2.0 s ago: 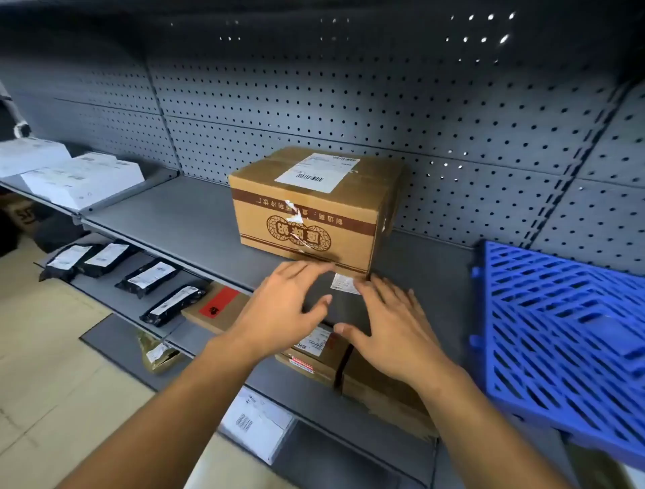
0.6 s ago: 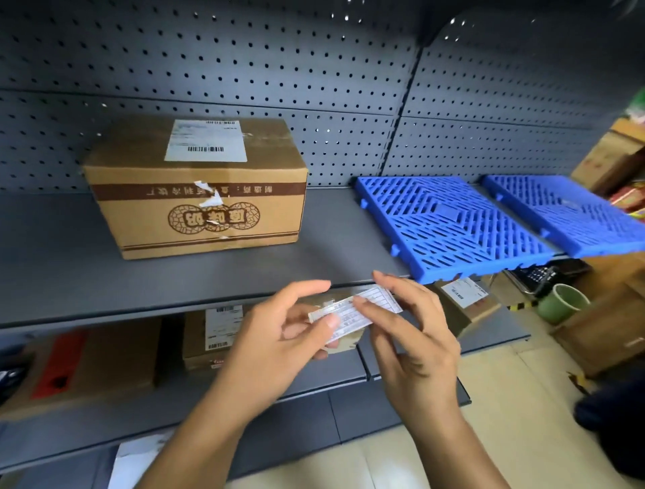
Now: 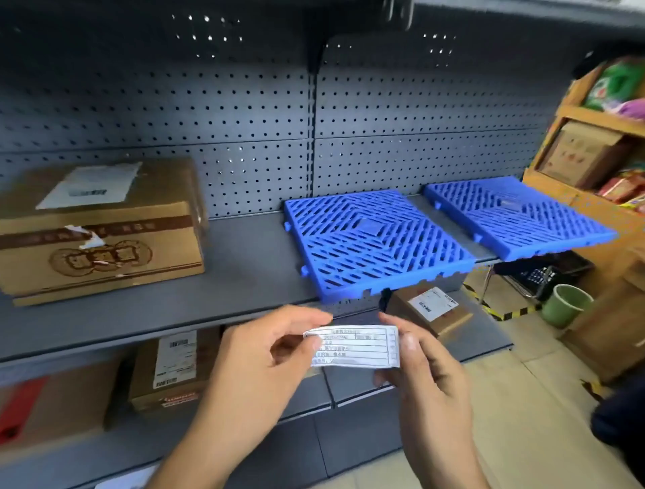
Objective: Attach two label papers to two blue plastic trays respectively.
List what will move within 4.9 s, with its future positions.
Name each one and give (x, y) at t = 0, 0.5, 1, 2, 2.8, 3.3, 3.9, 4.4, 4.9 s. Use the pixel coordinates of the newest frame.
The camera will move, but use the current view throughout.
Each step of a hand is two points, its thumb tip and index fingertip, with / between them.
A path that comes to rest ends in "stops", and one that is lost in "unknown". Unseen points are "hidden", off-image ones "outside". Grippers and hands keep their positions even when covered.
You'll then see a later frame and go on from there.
white paper label: (355, 345) (480, 345) (444, 298) (402, 267) (400, 267) (401, 266) (398, 267) (408, 260) (408, 260)
white paper label: (353, 347) (480, 352) (441, 300) (367, 231) (400, 224) (404, 230) (405, 230) (421, 234) (501, 222)
left hand: (315, 340)/(333, 324) (446, 344)/(475, 321) (418, 294)/(438, 283) (346, 230)/(356, 214) (378, 222)/(388, 206) (382, 227)/(392, 211) (383, 227)/(393, 211) (399, 229)/(411, 213) (476, 221)/(494, 206)
right hand: (403, 331)/(380, 318) (517, 342)/(510, 339) (471, 297)/(477, 300) (422, 261)/(422, 253) (419, 262)/(416, 258) (423, 261)/(416, 258) (419, 262)/(412, 258) (455, 240)/(442, 232) (520, 221)/(520, 208)

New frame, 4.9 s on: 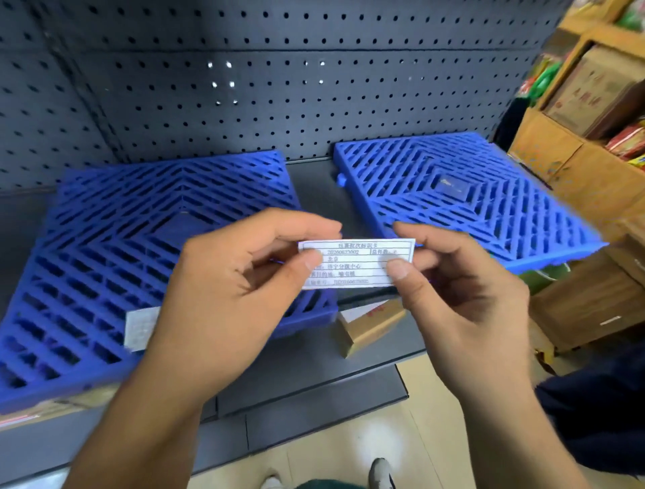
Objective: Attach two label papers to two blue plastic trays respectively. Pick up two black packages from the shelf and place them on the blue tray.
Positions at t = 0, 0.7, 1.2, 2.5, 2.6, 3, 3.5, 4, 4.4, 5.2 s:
white paper label: (356, 263) (557, 218) (518, 238) (504, 247) (504, 247) (504, 247) hidden hidden hidden hidden
left hand: (312, 254)/(336, 231) (525, 227)/(548, 209) (489, 239)/(504, 224) (463, 260)/(452, 225) (440, 276)/(424, 234) (225, 420)/(205, 365) unknown
right hand: (395, 265)/(400, 234) (574, 213)/(602, 189) (536, 239)/(528, 228) (518, 248)/(511, 212) (494, 262)/(485, 215) (311, 384)/(293, 285) unknown

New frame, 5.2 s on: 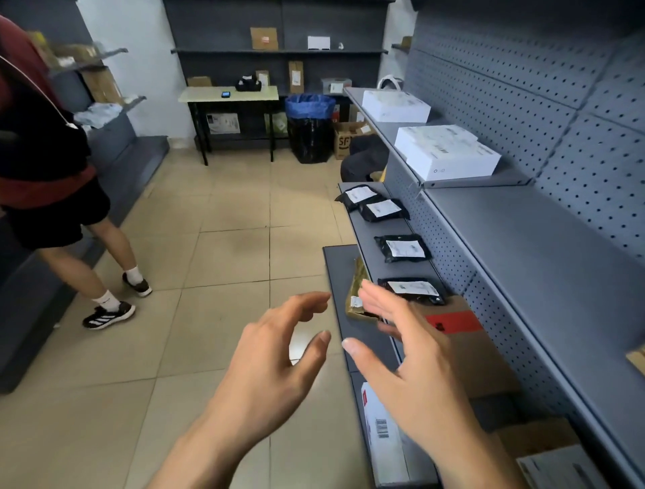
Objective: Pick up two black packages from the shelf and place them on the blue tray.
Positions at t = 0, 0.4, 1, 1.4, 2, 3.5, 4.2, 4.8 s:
left hand: (325, 335)/(330, 298) (307, 296)/(313, 267) (277, 220)/(285, 203) (255, 196)/(265, 186) (233, 186)/(242, 177) (332, 140)/(341, 136) (356, 162)/(368, 157) (364, 196)/(381, 187)
right hand: (350, 345)/(363, 286) (331, 309)/(344, 259) (293, 239)/(303, 202) (270, 211)/(283, 182) (254, 193)/(271, 170) (336, 157)/(352, 139) (353, 165)/(375, 154) (365, 217)/(385, 209)

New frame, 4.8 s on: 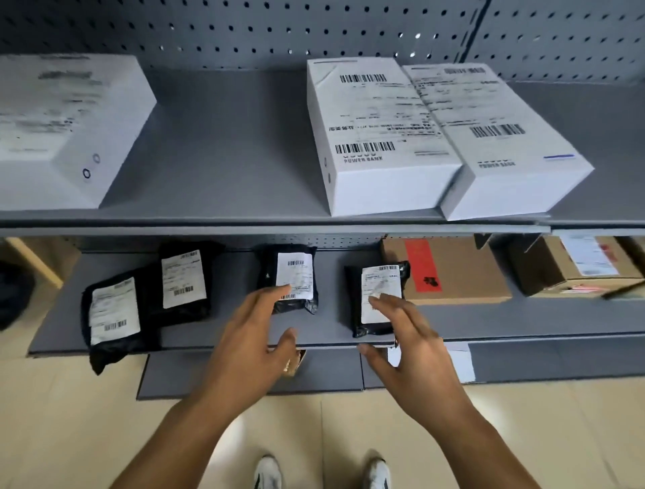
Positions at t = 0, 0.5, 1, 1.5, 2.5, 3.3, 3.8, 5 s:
black package with white shipping label: (290, 276) (290, 276) (290, 276) (289, 279) (330, 294) (609, 409) outside outside
black package with white shipping label: (379, 295) (379, 295) (379, 295) (376, 299) (436, 307) outside outside hidden
left hand: (291, 331)/(290, 286) (297, 324)/(285, 287) (298, 311)/(286, 276) (279, 306)/(279, 279) (296, 335)/(306, 292) (524, 443)/(611, 408) outside outside
right hand: (362, 346)/(370, 300) (369, 332)/(378, 298) (364, 341)/(382, 297) (378, 330)/(378, 304) (427, 366)/(441, 327) outside outside unknown

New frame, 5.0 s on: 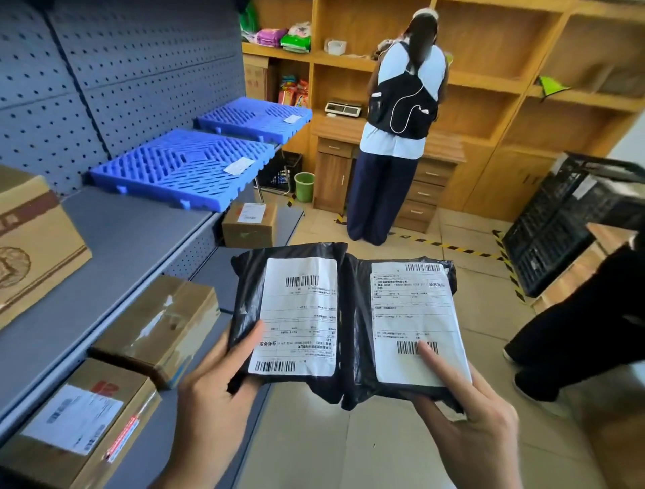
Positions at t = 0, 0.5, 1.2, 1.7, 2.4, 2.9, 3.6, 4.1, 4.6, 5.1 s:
black package with white shipping label: (291, 318) (289, 237) (307, 192) (349, 164) (363, 142) (332, 118) (293, 93) (276, 83) (270, 82) (266, 86)
black package with white shipping label: (409, 325) (378, 240) (382, 188) (413, 153) (412, 136) (375, 106) (328, 90) (298, 83) (288, 76) (286, 81)
left hand: (263, 382)/(265, 328) (264, 280)/(268, 239) (287, 230)/(287, 192) (332, 195)/(333, 164) (352, 170)/(353, 138) (324, 147)/(323, 117) (290, 122)/(289, 89) (277, 109)/(275, 79) (272, 107)/(268, 78) (264, 110)/(263, 79)
right hand: (405, 395)/(416, 356) (375, 292)/(385, 259) (378, 228)/(387, 203) (412, 179)/(419, 165) (412, 162)/(417, 146) (376, 125)/(378, 116) (330, 116)/(333, 99) (307, 107)/(306, 87) (300, 96)/(295, 75) (297, 99)/(291, 81)

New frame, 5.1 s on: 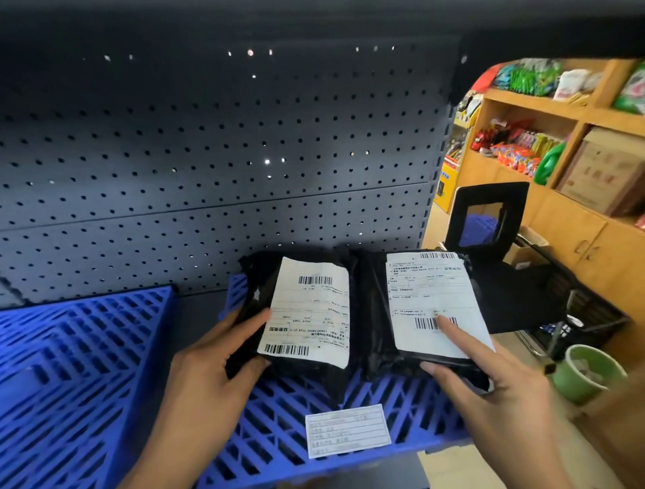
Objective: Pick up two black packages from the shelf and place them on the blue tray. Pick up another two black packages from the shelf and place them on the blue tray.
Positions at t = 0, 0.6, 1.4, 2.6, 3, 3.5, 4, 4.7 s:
black package with white shipping label: (301, 314) (292, 318) (298, 335) hidden hidden hidden hidden hidden
black package with white shipping label: (427, 308) (412, 326) (417, 349) hidden hidden hidden hidden hidden
left hand: (266, 361)/(276, 304) (259, 360)/(267, 311) (264, 425)/(242, 350) unknown
right hand: (430, 376)/(441, 321) (403, 383)/(419, 342) (401, 407)/(418, 320) unknown

